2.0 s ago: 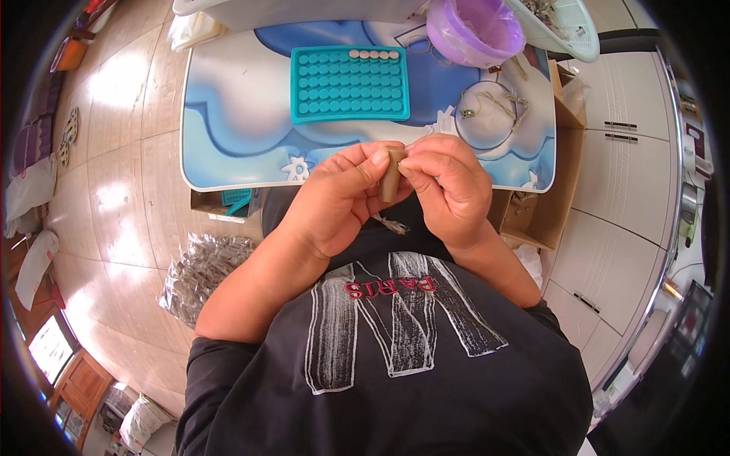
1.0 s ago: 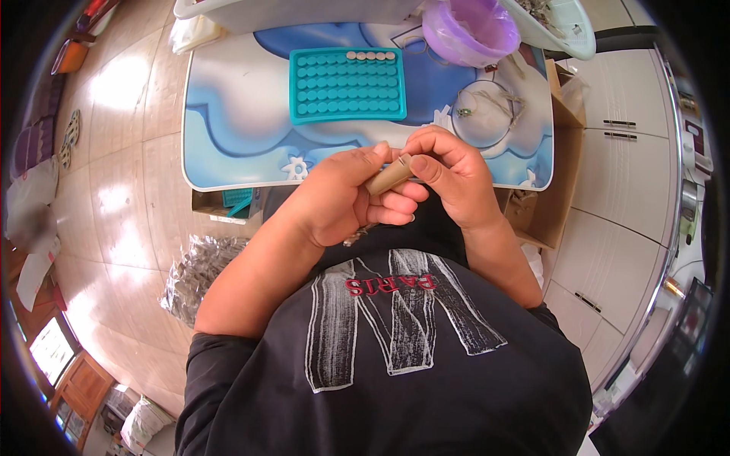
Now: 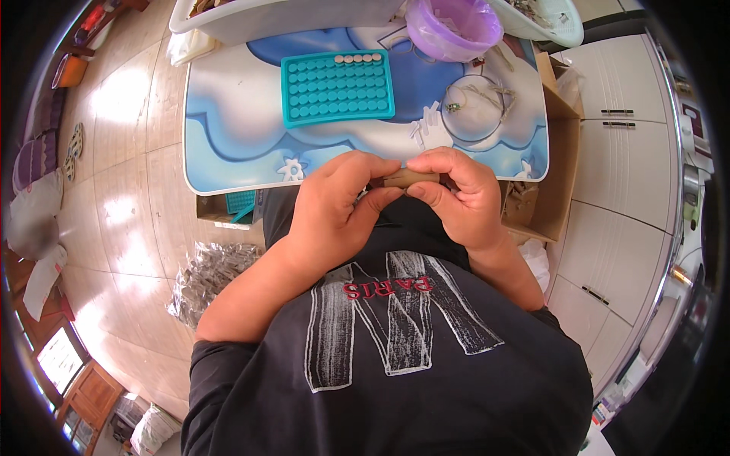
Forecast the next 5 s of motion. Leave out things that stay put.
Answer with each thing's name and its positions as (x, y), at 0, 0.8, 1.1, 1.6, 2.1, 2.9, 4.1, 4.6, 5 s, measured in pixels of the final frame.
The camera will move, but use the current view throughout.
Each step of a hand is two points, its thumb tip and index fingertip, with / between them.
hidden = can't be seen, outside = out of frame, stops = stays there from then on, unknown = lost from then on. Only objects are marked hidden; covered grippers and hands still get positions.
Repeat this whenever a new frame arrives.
assembled brown cork-shaped light: (408, 178) (401, 172) (399, 169) (511, 154) hidden hidden hidden hidden hidden
brown plastic casing half: hidden hidden hidden hidden hidden hidden (399, 164) (383, 156) (357, 153)
wire light string with circuit board: (478, 97) (478, 97) (478, 97) (478, 97) (478, 97) (478, 97) (470, 99) (426, 208) (405, 197)
left hand: (393, 192)/(394, 168) (390, 177)/(389, 161) (381, 171)/(381, 156) (390, 149)/(384, 107) outside outside (391, 141)/(401, 130) (405, 151)/(413, 147) (380, 143)/(384, 146)
right hand: (411, 188)/(412, 164) (406, 183)/(409, 161) (415, 182)/(420, 157) (532, 162)/(525, 146) (548, 193)/(548, 194) (574, 167)/(572, 162) (478, 106)/(476, 93) (424, 162)/(411, 178) (399, 161)/(403, 150)

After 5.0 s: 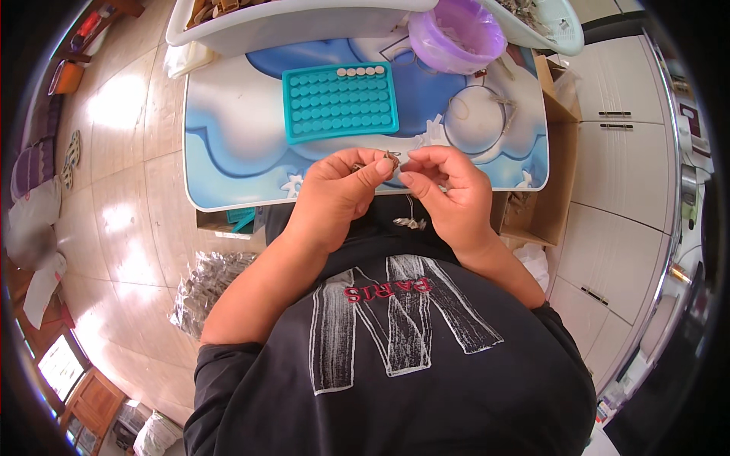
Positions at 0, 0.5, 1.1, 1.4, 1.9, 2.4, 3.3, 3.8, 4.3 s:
brown plastic casing half: (360, 169) (358, 172) (375, 182) (373, 180) (377, 187) (370, 182) (352, 165) (359, 167) (360, 184)
wire light string with circuit board: (409, 213) (397, 214) (394, 232) (377, 230) (376, 228) (358, 228) (359, 221) (360, 226) (367, 231)
left hand: (384, 159)/(387, 161) (385, 165)/(387, 166) (361, 151)/(390, 144) (360, 155)/(385, 144) (366, 159)/(387, 150) (356, 157)/(374, 148) (331, 144)/(346, 138) (345, 155)/(355, 149) (352, 170)/(364, 157)
right hand: (402, 177)/(406, 165) (409, 166)/(411, 157) (389, 171)/(397, 168) (386, 170)/(396, 166) (388, 165)/(397, 162) (378, 188)/(395, 169) (384, 203)/(389, 196) (372, 203)/(370, 191) (370, 188)/(372, 174)

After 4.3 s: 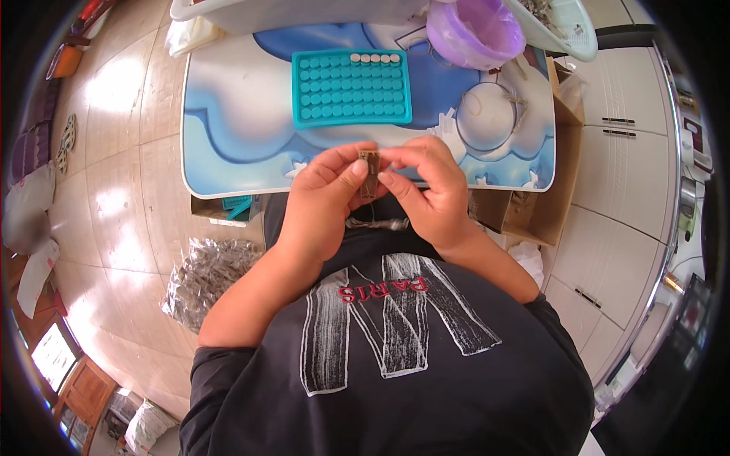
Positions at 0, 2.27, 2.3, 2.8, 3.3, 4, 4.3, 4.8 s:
brown plastic casing half: (368, 174) (346, 137) (347, 136) (347, 135) (346, 139) (342, 150) (344, 148) (337, 144)
wire light string with circuit board: (375, 223) (361, 184) (361, 184) (359, 183) (363, 185) (354, 200) stops
silver button battery: (386, 58) (343, 120) (344, 121) (344, 122) hidden hidden hidden hidden
silver button battery: (375, 58) (375, 58) (375, 58) (357, 98) (344, 121) hidden hidden hidden
left hand: (362, 159)/(374, 147) (334, 119)/(352, 114) (334, 119)/(352, 115) (335, 119)/(350, 114) (337, 122)/(351, 115) (336, 130)/(350, 127) (337, 128)/(353, 122) (335, 128)/(347, 119)
right hand: (379, 179)/(383, 165) (364, 116)/(359, 106) (369, 106)/(364, 94) (370, 99)/(376, 93) (356, 126)/(360, 117) outside outside (403, 8)/outside

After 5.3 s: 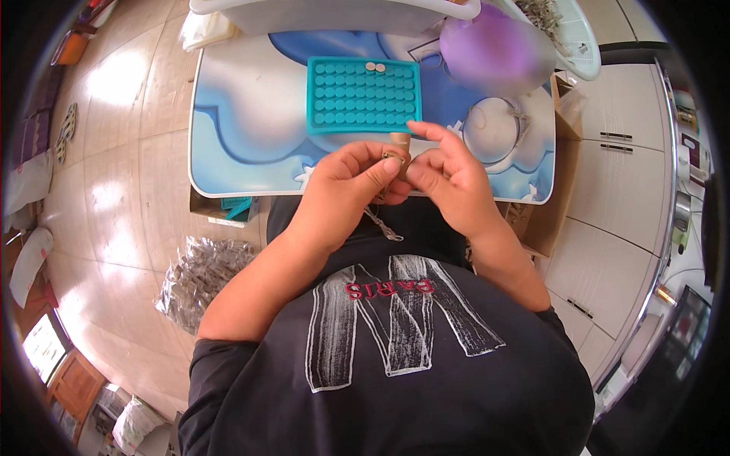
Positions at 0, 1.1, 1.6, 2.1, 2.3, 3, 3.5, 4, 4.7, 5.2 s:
brown plastic casing half: (388, 171) (391, 176) (388, 176) (401, 173) (406, 173) (414, 186) (397, 181) (387, 174) (387, 172) (390, 177)
brown plastic casing cover: (399, 150) (423, 174) (401, 177) (410, 174) (415, 176) (420, 188) (402, 182) (393, 174) (392, 172) (394, 178)
wire light string with circuit board: (383, 227) (391, 231) (391, 222) (397, 225) (396, 226) (399, 234) (390, 233) (390, 228) (390, 225) (402, 225)
left hand: (396, 162)/(404, 159) (391, 154)/(404, 153) (381, 149)/(407, 148) (411, 189)/(410, 154) (413, 192)/(411, 155) (413, 200)/(408, 183) (396, 166)/(410, 153) (383, 152)/(399, 146) (381, 151)/(398, 146) (381, 152)/(405, 153)
right hand: (409, 169)/(411, 136) (403, 207)/(435, 150) (396, 206)/(416, 155) (404, 197)/(420, 144) (417, 187)/(418, 152) (430, 190)/(422, 173) (428, 186)/(447, 144) (456, 153)/(459, 133) (459, 128)/(464, 122) (420, 164)/(427, 157)

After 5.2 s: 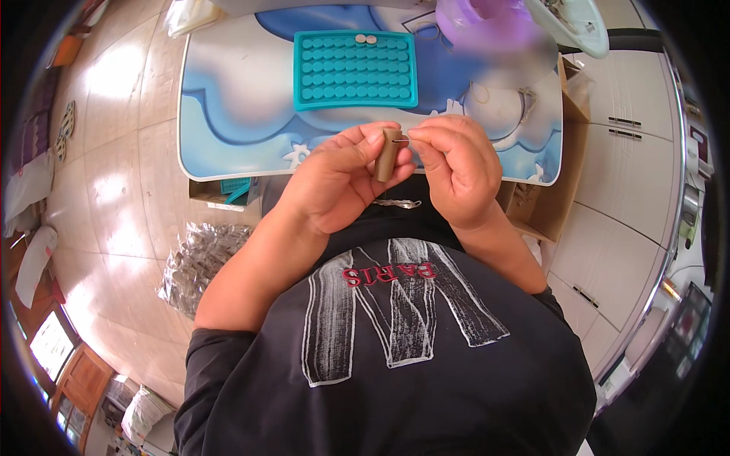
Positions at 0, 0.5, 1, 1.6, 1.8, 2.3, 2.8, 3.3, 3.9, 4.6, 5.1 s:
brown plastic casing half: (383, 154) (383, 153) (386, 153) (387, 156) (384, 153) (386, 155) (387, 153) (516, 179) hidden hidden hidden
brown plastic casing cover: (388, 155) (389, 155) (391, 153) (392, 157) (389, 154) (391, 155) (392, 154) (519, 181) hidden hidden hidden
brown plastic casing half: hidden hidden hidden hidden hidden hidden hidden hidden hidden (361, 38) (439, 145)
wire light string with circuit board: (397, 204) (400, 204) (397, 200) (398, 203) (397, 200) (396, 202) (394, 202) (465, 206) hidden hidden hidden
wire light string with circuit board: (528, 105) (528, 105) (528, 105) (528, 105) (528, 105) (528, 105) (528, 105) (528, 105) (528, 105) (528, 111) (549, 119)
small white plastic pull tab: (404, 139) (401, 141) (402, 141) (404, 143) (403, 143) (403, 143) (399, 142) (536, 175) hidden hidden hidden
left hand: (372, 127)/(399, 128) (374, 127)/(398, 129) (378, 128)/(405, 125) (379, 132)/(403, 128) (380, 125)/(399, 125) (381, 127)/(401, 128) (381, 125)/(399, 127) (414, 117)/(412, 104) outside (376, 54)/(365, 24) (447, 162)/(445, 143)

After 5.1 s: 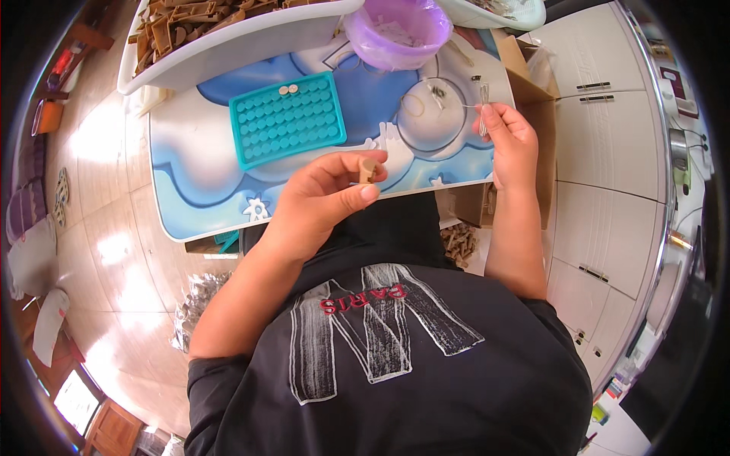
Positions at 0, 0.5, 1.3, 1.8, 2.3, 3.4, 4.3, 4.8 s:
brown plastic casing half: (367, 173) (358, 172) (343, 174) (314, 231) (293, 232) (250, 184) (262, 190) (254, 181)
wire light string with circuit board: (484, 112) (390, 183) (351, 174) (319, 288) (300, 291) (405, 15) hidden hidden
left hand: (375, 189)/(376, 169) (350, 166)/(375, 156) (347, 187)/(341, 163) (294, 228)/(335, 222) (265, 227)/(313, 222) (229, 190)/(260, 168) (244, 193)/(276, 187) (233, 184)/(265, 169)
right hand: (483, 107)/(477, 109) (402, 192)/(402, 182) (389, 186)/(391, 185) (353, 187)/(348, 174) (334, 208)/(335, 202) outside outside outside

